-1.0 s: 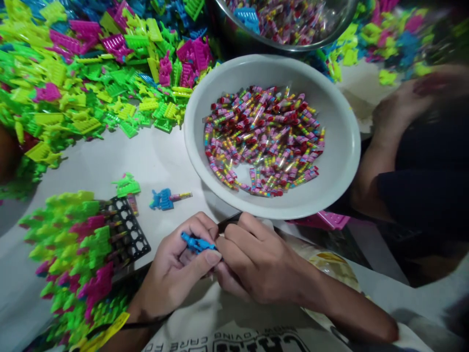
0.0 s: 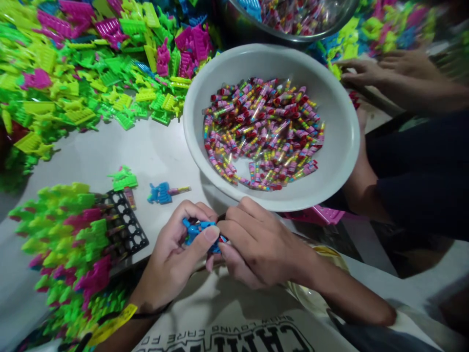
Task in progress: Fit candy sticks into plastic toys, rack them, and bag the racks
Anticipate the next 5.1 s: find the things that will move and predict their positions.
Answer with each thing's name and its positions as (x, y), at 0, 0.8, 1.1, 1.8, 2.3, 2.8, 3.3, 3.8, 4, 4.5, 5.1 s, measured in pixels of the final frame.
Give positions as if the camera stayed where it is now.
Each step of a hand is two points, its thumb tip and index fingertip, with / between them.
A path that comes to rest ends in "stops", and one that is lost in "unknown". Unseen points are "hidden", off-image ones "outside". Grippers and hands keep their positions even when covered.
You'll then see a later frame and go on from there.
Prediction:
blue plastic toy: (201, 233) (202, 232) (196, 230) hidden hidden hidden (143, 206) stops
wrapped candy stick: (224, 240) (230, 226) (222, 224) hidden hidden hidden (154, 197) stops
yellow plastic toy: hidden hidden hidden hidden hidden (172, 180) (176, 210) (180, 213) (179, 214) (182, 216) (128, 156)
wrapped candy stick: hidden hidden hidden hidden hidden (260, 167) (237, 189) (236, 197) (231, 203) (234, 197) (154, 159)
left hand: (213, 228)/(209, 226) (210, 218)/(207, 220) (201, 217)/(195, 220) (166, 143)/(161, 133) (172, 110)/(167, 101) (177, 177)/(174, 168) (174, 200)/(183, 198) (181, 201)/(187, 199) (188, 201)/(191, 203) (172, 203)/(184, 202) (179, 133)/(174, 118)
right hand: (224, 243)/(223, 245) (232, 235)/(224, 228) (221, 234)/(213, 225) (257, 187)/(260, 191) (261, 142)/(253, 149) (248, 170)/(239, 164) (195, 194)/(192, 196) (197, 210)/(188, 211) (200, 214)/(192, 214) (206, 206)/(194, 197) (274, 156)/(270, 156)

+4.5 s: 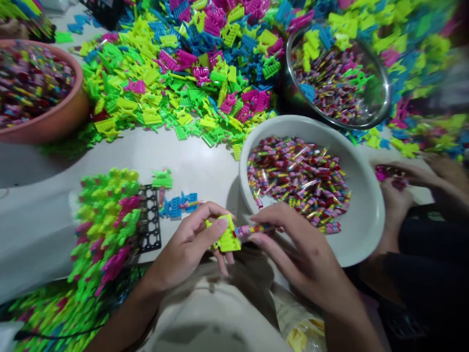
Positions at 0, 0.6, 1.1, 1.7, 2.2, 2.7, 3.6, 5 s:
yellow plastic toy: (224, 234) (180, 161) stops
wrapped candy stick: (252, 230) (194, 170) stops
pink plastic toy: hidden hidden hidden (230, 102) (242, 119) (242, 216) (238, 223) (199, 226)
wrapped candy stick: hidden hidden hidden hidden hidden (309, 211) (260, 218) (218, 229)
left hand: (226, 219)/(229, 221) (225, 157)/(224, 144) (231, 133)/(229, 126) (229, 109)/(228, 110) (250, 114)/(247, 107) (259, 227)/(254, 210) (255, 231)/(260, 218) (229, 124)/(230, 116)
right hand: (257, 234)/(250, 221) (300, 205)/(295, 203) (296, 202)/(295, 201) (300, 204)/(297, 201) (288, 206)/(290, 207) (337, 225)/(316, 218) (272, 229)/(269, 221) (279, 216)/(281, 225)

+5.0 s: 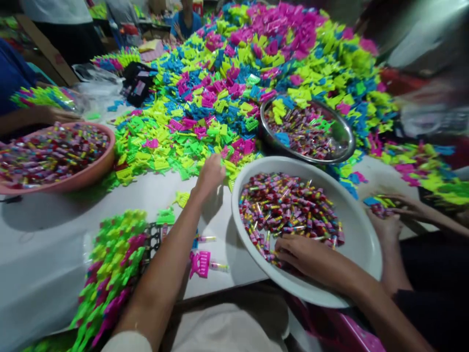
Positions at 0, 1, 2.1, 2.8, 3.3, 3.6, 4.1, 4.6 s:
pink plastic toy: (224, 154) (230, 237) (241, 252) (261, 277) (258, 285) (264, 291) (230, 297) (225, 294)
wrapped candy stick: hidden (262, 249) (268, 255) (284, 277) (299, 299) (283, 300) (258, 301) (244, 291)
left hand: (223, 166)/(224, 159) (243, 232)/(230, 227) (240, 251)/(240, 242) (262, 290)/(254, 270) (259, 290)/(247, 276) (262, 304)/(263, 282) (236, 297)/(242, 289) (231, 297)/(240, 281)
right hand: (277, 250)/(281, 260) (270, 256)/(262, 241) (259, 262)/(252, 249) unknown

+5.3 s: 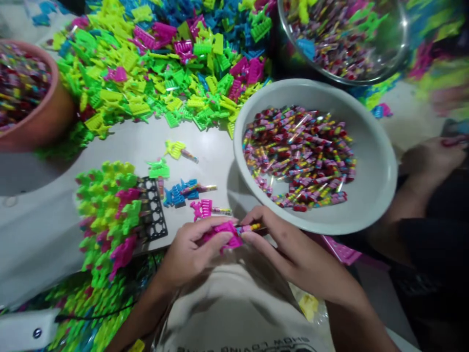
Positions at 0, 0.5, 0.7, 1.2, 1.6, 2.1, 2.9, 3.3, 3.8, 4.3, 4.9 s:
pink plastic toy: (223, 236) (216, 228) (216, 228) (201, 218) (190, 189) stops
wrapped candy stick: (249, 228) (228, 221) (226, 218) (221, 212) (208, 189) stops
green plastic toy: hidden hidden hidden hidden hidden hidden (234, 174) (217, 219) (215, 221) (212, 221) (208, 218)
wrapped candy stick: hidden hidden hidden hidden hidden hidden (262, 171) (249, 216) (231, 215) (229, 214) (226, 213)
left hand: (228, 232)/(235, 224) (222, 213)/(227, 209) (224, 211)/(229, 209) (209, 196)/(210, 197) (206, 123)/(206, 115) (209, 121)/(211, 124) (241, 164)/(240, 157) (221, 223)/(216, 210) (223, 222)/(219, 213) (221, 221)/(219, 212) (213, 214)/(212, 206)
right hand: (248, 233)/(244, 230) (223, 247)/(228, 223) (224, 244)/(227, 221) (247, 240)/(240, 216) (309, 189)/(303, 179) unknown

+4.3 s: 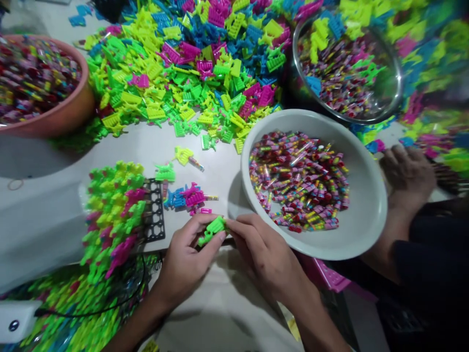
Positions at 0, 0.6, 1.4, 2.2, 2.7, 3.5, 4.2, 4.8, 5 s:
green plastic toy: (212, 231) (208, 227) (214, 196) stops
wrapped candy stick: (231, 227) (229, 226) (218, 180) stops
green plastic toy: hidden hidden hidden (214, 186) (210, 193) (211, 211) (184, 240) (174, 213) (178, 212)
wrapped candy stick: hidden hidden hidden (242, 191) (239, 194) (240, 214) (207, 237) hidden hidden
black rack filled with toys: (122, 215) (122, 215) (122, 215) (122, 215) (122, 215) (122, 215) (122, 215) (130, 218) (134, 217)
left hand: (223, 232)/(221, 223) (215, 224)/(214, 216) (209, 142)/(212, 138) (228, 192)/(227, 181) (224, 198)/(227, 188) (219, 210)/(223, 201) (166, 236)/(171, 207) (133, 204)/(138, 179) (137, 206)/(139, 180)
right hand: (238, 237)/(223, 221) (232, 236)/(223, 224) (255, 195)/(263, 199) (248, 203)/(242, 189) (244, 201)/(235, 193) (238, 216)/(226, 209) (209, 240)/(204, 235) (169, 229)/(174, 238) (171, 230)/(170, 231)

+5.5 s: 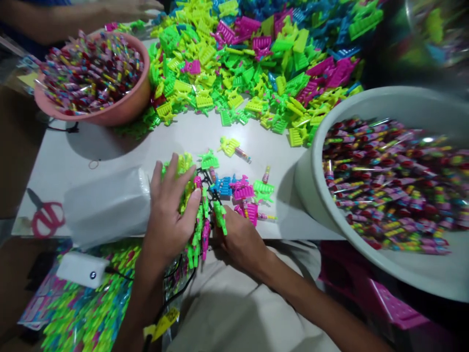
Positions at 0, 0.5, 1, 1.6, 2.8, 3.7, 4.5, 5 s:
pink plastic toy: (247, 212) (247, 212) (258, 236) (220, 236) (234, 268) (228, 257) (228, 258) (229, 262)
pink plastic toy: (242, 188) (242, 188) (242, 188) (242, 188) (216, 187) (188, 181) stops
green plastic toy: (220, 216) (213, 219) (213, 219) (213, 219) (222, 240) (215, 240) stops
black rack filled with toys: (189, 203) (199, 203) (199, 203) (199, 203) (203, 234) (200, 234) stops
green toy with candy stick: (209, 161) (209, 161) (209, 161) (209, 161) (209, 161) (225, 165) (197, 200) (197, 195)
left hand: (197, 193)/(200, 168) (210, 202)/(204, 169) (212, 202)/(203, 171) (212, 202)/(207, 172) (223, 241)/(209, 204) (197, 207)/(194, 183) (196, 204)/(198, 187) (197, 203)/(198, 186)
right hand: (220, 223)/(211, 222) (274, 223)/(262, 214) (247, 243)/(246, 244) (231, 235)/(223, 233) (211, 193)/(208, 192) (215, 177)/(215, 177) (220, 200)/(214, 200) (232, 195)/(235, 194)

